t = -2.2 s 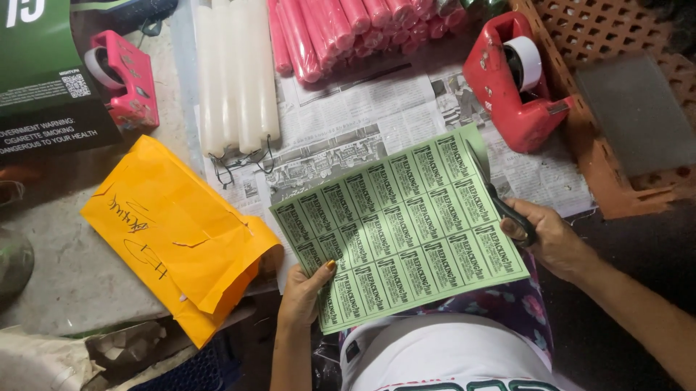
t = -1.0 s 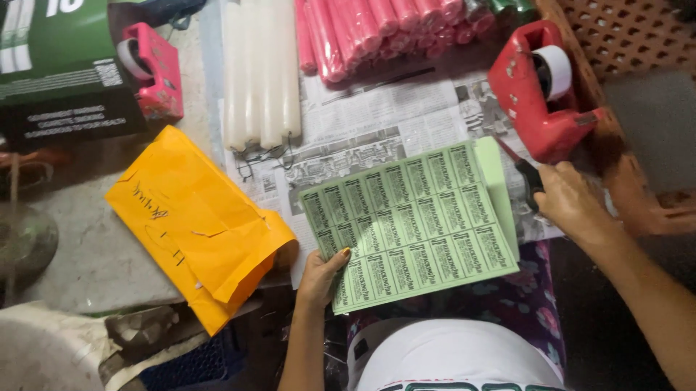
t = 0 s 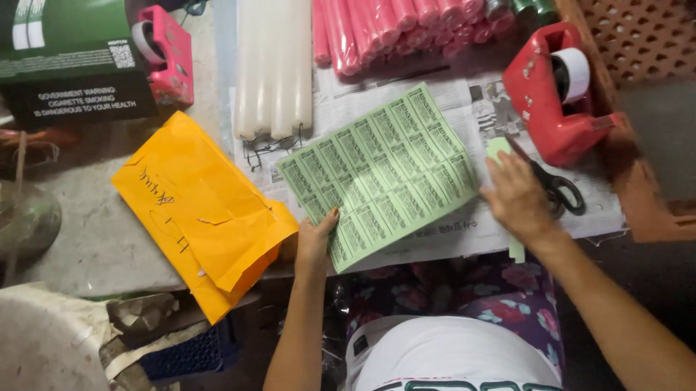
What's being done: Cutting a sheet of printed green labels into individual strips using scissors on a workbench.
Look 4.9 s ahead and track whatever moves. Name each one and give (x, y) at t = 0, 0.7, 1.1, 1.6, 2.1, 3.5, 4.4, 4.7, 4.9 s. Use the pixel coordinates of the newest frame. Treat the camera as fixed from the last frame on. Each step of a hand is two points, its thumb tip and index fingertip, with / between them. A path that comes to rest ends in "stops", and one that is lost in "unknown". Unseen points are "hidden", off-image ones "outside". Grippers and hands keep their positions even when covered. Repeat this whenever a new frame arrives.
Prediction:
green label sheet: (378, 176) (410, 117) stops
blank green paper strip: (507, 199) (513, 214) stops
left hand: (341, 206)/(336, 204) (308, 139)/(308, 128) (298, 255)/(301, 264) (258, 258)/(262, 245) (246, 231)/(254, 217) (262, 261)/(256, 242) (275, 216)/(260, 221) (267, 219)/(253, 218) (262, 219)/(252, 219)
right hand: (487, 185)/(486, 166) (524, 218)/(528, 198) (532, 217)/(532, 200) stops

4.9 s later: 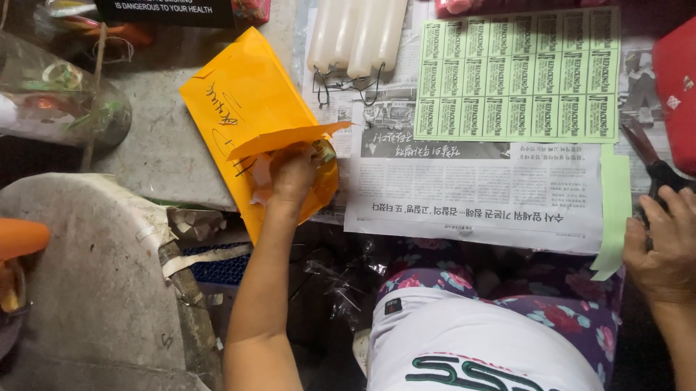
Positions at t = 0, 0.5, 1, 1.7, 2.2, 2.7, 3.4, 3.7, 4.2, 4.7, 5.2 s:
black-handled scissors: (660, 172) (660, 172) (660, 172) (660, 172) (660, 172) (660, 172) (660, 172) (660, 172) (660, 172) outside outside
green label sheet: hidden hidden (318, 154) (442, 208) (508, 191) (577, 229) (524, 213) (458, 201) (453, 208) (454, 193) (451, 162)
narrow strip of green labels: hidden hidden hidden (376, 220) (401, 225) (461, 87) (537, 93) (537, 93) (525, 79) (517, 79) (517, 79)
left hand: (320, 158)/(309, 156) (309, 151)/(310, 147) (303, 150)/(308, 148) (520, 187)/(518, 148) (413, 214)/(406, 205) (465, 75)/(454, 74) (419, 177)/(429, 165) (382, 189)/(382, 182) (383, 196)/(381, 184) (385, 193)/(382, 182) (374, 178)/(369, 174)
right hand: (639, 219)/(644, 200) (638, 219)/(645, 200) (638, 213)/(648, 197) (507, 214)/(509, 210) (584, 208)/(584, 203) (679, 237)/(673, 236) (625, 216)/(613, 214) (616, 151)/(619, 136) (582, 131)/(582, 103) (683, 203)/(691, 193) outside

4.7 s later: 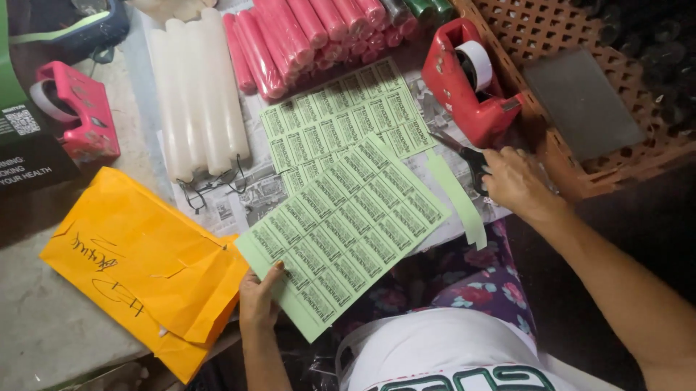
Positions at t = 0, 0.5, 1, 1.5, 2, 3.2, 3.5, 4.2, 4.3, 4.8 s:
black-handled scissors: (473, 159) (510, 171) (508, 232) (494, 254) (539, 208) (530, 203) (522, 206) (517, 207) (518, 206) (524, 201)
green label sheet: (343, 236) (331, 210) (339, 203) (323, 187) (359, 187) (376, 210) (373, 211) (372, 210) (373, 211) (379, 212)
left hand: (283, 265)/(278, 255) (270, 255)/(266, 252) (304, 252)/(288, 241) (282, 254)/(282, 249) (304, 240)/(298, 240) (328, 248)/(310, 256) (328, 248)/(310, 255) (327, 250)/(309, 251) (326, 250)/(307, 251) (330, 254)/(314, 249)
right hand: (493, 171)/(494, 162) (518, 191)/(503, 171) (544, 233)/(506, 242) (533, 255)/(507, 252) (564, 221)/(516, 233) (553, 214)/(506, 224) (519, 236)/(502, 229) (534, 242)/(507, 242) (519, 240)/(507, 242) (518, 229)/(512, 242)

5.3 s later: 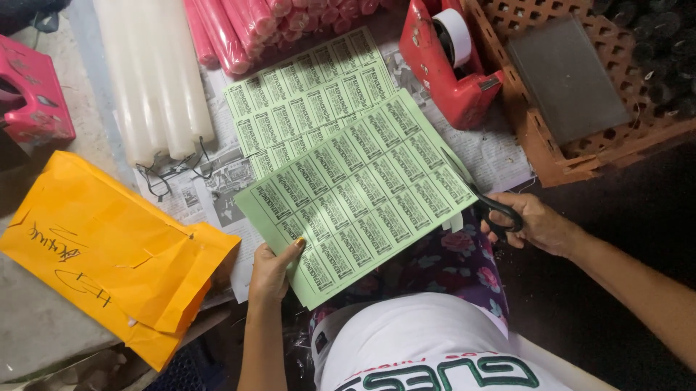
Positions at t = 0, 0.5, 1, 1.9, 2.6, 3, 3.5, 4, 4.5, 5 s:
black-handled scissors: (478, 195) (481, 199) (479, 193) (478, 180) (471, 154) (374, 180) (397, 162) (390, 129) (440, 165) (478, 228)
green label sheet: (357, 199) (362, 203) (372, 212) (380, 219) (330, 187) (299, 175) (346, 214) (355, 195) (324, 187) (301, 176)
left hand: (302, 244)/(284, 244) (307, 248)/(297, 244) (313, 253)/(312, 245) (323, 251)/(315, 252) (292, 242)/(287, 239) (317, 240)/(320, 233) (254, 227)/(278, 225) (258, 210)/(266, 203) (279, 223)/(265, 226) (256, 230)/(258, 232)
right hand: (490, 214)/(480, 219) (486, 215)/(475, 213) (489, 212)/(470, 204) (478, 192)/(472, 191) (466, 178)/(464, 170) (355, 209)/(361, 194) (401, 197)/(398, 176) (408, 164)/(399, 140) (436, 188)/(436, 161) (490, 253)/(472, 239)

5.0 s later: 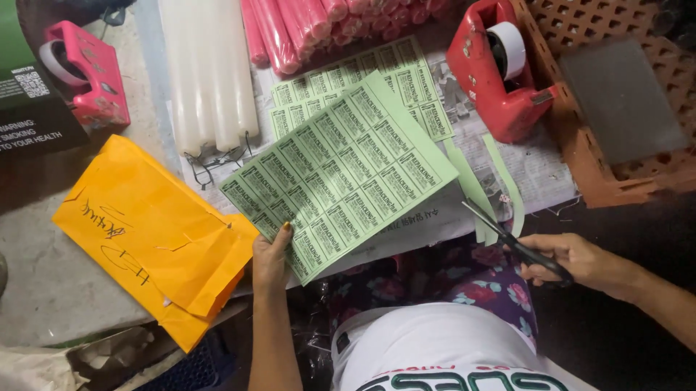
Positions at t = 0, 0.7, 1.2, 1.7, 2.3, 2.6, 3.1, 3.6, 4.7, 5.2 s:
black-handled scissors: (513, 243) (508, 217) (503, 216) (505, 216) (516, 214) (519, 203) (516, 197) (520, 183) (495, 156) (495, 150)
green label sheet: (339, 177) (362, 166) (363, 170) (377, 181) (393, 191) (403, 199) (412, 208) (417, 208) (371, 177) (357, 109)
left hand: (293, 226)/(294, 228) (306, 219)/(299, 225) (307, 224)/(286, 229) (324, 227)/(317, 232) (335, 230)/(338, 230) (340, 234)/(343, 236) (343, 238)/(347, 239) (350, 229)/(352, 229) (315, 207)/(311, 211) (289, 134)/(268, 124)
right hand: (525, 269)/(506, 253) (523, 241)/(493, 222) (517, 248)/(495, 224) (514, 241)/(502, 235) (517, 238)/(501, 227) (532, 223)/(514, 228) (525, 217)/(501, 211) (507, 193)/(500, 191) (495, 172)/(486, 162) (493, 169)/(489, 160)

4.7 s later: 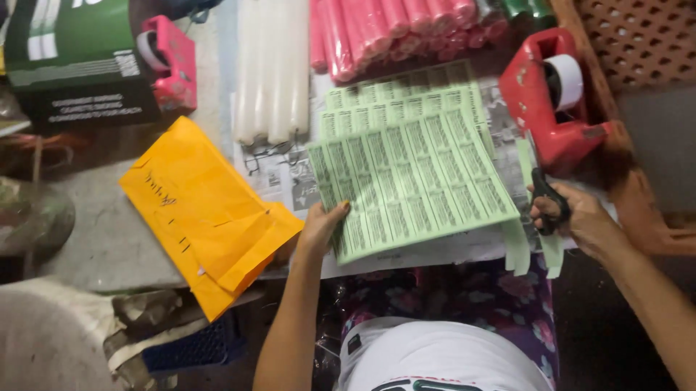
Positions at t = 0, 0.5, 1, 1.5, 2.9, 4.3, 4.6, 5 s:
black-handled scissors: (541, 185) (538, 180) (528, 177) (544, 191) (556, 207) (530, 177) stops
green label sheet: (411, 187) (406, 121) stops
green label sheet: hidden hidden hidden (255, 223) (262, 219) (339, 242) (368, 232) (409, 223)
yellow envelope: (207, 217) (207, 217) (201, 208) (195, 203) (200, 200) (201, 207) stops
left hand: (353, 207)/(348, 211) (339, 136)/(321, 124) (268, 260)/(260, 244) (249, 236)/(245, 223) (261, 224)/(241, 230) (387, 203)/(389, 211) (417, 188)/(419, 188) (307, 267)/(310, 284)
right hand: (538, 201)/(529, 190) (536, 197)/(533, 189) (522, 201)/(528, 180) (534, 221)/(541, 193) (546, 220)/(558, 191) (516, 216)/(526, 180) (433, 234)/(441, 196) (477, 222)/(473, 207)

